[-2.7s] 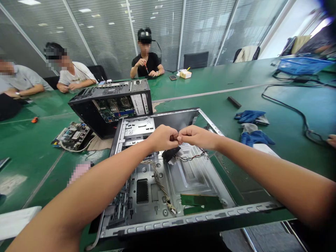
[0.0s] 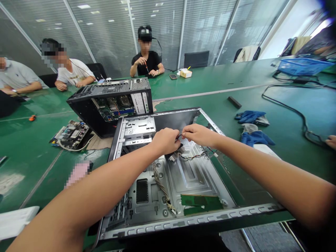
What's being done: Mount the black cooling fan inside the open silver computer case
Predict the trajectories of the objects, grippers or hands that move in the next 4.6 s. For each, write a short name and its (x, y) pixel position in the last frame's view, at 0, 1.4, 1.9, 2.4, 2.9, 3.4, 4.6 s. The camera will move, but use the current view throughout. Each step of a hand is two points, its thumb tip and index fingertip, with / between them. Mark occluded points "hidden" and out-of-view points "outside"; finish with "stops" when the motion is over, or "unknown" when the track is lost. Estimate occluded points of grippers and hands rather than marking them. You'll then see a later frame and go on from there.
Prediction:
right hand: (184, 135)/(185, 140) (183, 140)/(185, 143) (184, 142)/(188, 143) (182, 145)/(187, 144) (183, 145)/(185, 147) (184, 149)/(187, 148) (180, 147)/(185, 146)

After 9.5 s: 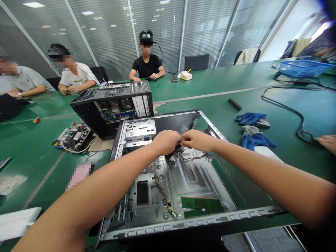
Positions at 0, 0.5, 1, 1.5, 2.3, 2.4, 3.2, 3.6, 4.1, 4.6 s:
black cooling fan with wire: (172, 154) (173, 153) (173, 151) (174, 145) (174, 143) (174, 143) (173, 148) stops
right hand: (182, 144)/(186, 147) (182, 143)/(187, 146) (181, 140)/(186, 144) (183, 139)/(186, 143) (189, 153)/(186, 151) (189, 152)/(186, 151) (198, 164)/(198, 165) (193, 164)/(196, 165) (187, 158)/(188, 157) (201, 165)/(198, 161)

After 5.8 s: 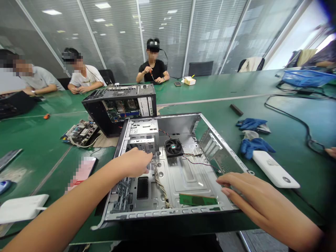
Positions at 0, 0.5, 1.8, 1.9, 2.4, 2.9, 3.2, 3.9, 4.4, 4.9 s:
beige twisted cable bundle: (156, 172) (166, 147) (170, 130) (170, 132) (167, 134) (161, 135) (163, 138) (166, 133) stops
left hand: (147, 171)/(148, 162) (159, 154)/(160, 146) (170, 130)/(161, 136) (170, 131)/(162, 137) (168, 134)/(162, 134) (166, 130)/(165, 138) (172, 134)/(167, 144) (172, 129)/(166, 135) stops
right hand: (224, 192)/(216, 186) (212, 171)/(209, 168) (178, 127)/(178, 133) (179, 126)/(178, 136) (174, 137)/(178, 141) (172, 135)/(176, 136) (176, 132)/(178, 134) (177, 128)/(178, 129) (174, 132)/(179, 131) (180, 129)/(179, 133)

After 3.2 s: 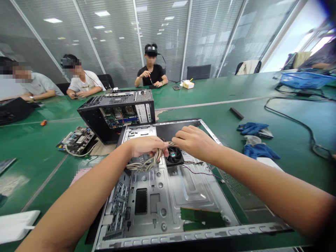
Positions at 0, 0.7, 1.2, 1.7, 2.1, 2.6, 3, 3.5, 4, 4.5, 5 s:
beige twisted cable bundle: (162, 148) (164, 143) (163, 143) (164, 143) (164, 143) (165, 141) stops
left hand: (171, 145)/(166, 156) (171, 141)/(165, 147) (170, 140)/(163, 147) (170, 142)/(165, 149) (171, 142)/(163, 148) (170, 141)/(164, 148) (170, 140)/(162, 146) stops
right hand: (175, 143)/(177, 144) (176, 139)/(177, 139) (173, 143)/(178, 142) (180, 139)/(179, 144) (176, 142)/(177, 140) (176, 138)/(178, 142) (176, 138)/(177, 143) (176, 136)/(175, 138) (175, 136)/(177, 142) (174, 139)/(178, 149) (178, 138)/(176, 137)

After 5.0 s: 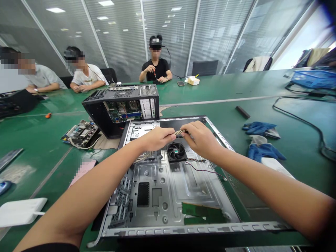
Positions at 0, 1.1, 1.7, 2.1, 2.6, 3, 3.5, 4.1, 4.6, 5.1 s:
left hand: (176, 137)/(167, 141) (177, 136)/(169, 144) (177, 139)/(167, 144) (178, 139)/(168, 144) (178, 135)/(166, 141) (179, 135)/(168, 142) (178, 133)/(168, 142) (178, 138)/(168, 145) (178, 140)/(175, 148) (178, 139)/(167, 145)
right hand: (183, 133)/(181, 133) (180, 135)/(180, 137) (179, 137)/(184, 145) (179, 138)/(185, 145) (184, 134)/(180, 133) (186, 131)/(180, 131) (180, 135)/(181, 136) (179, 138)/(181, 145) (181, 138)/(181, 140) (180, 136)/(180, 139)

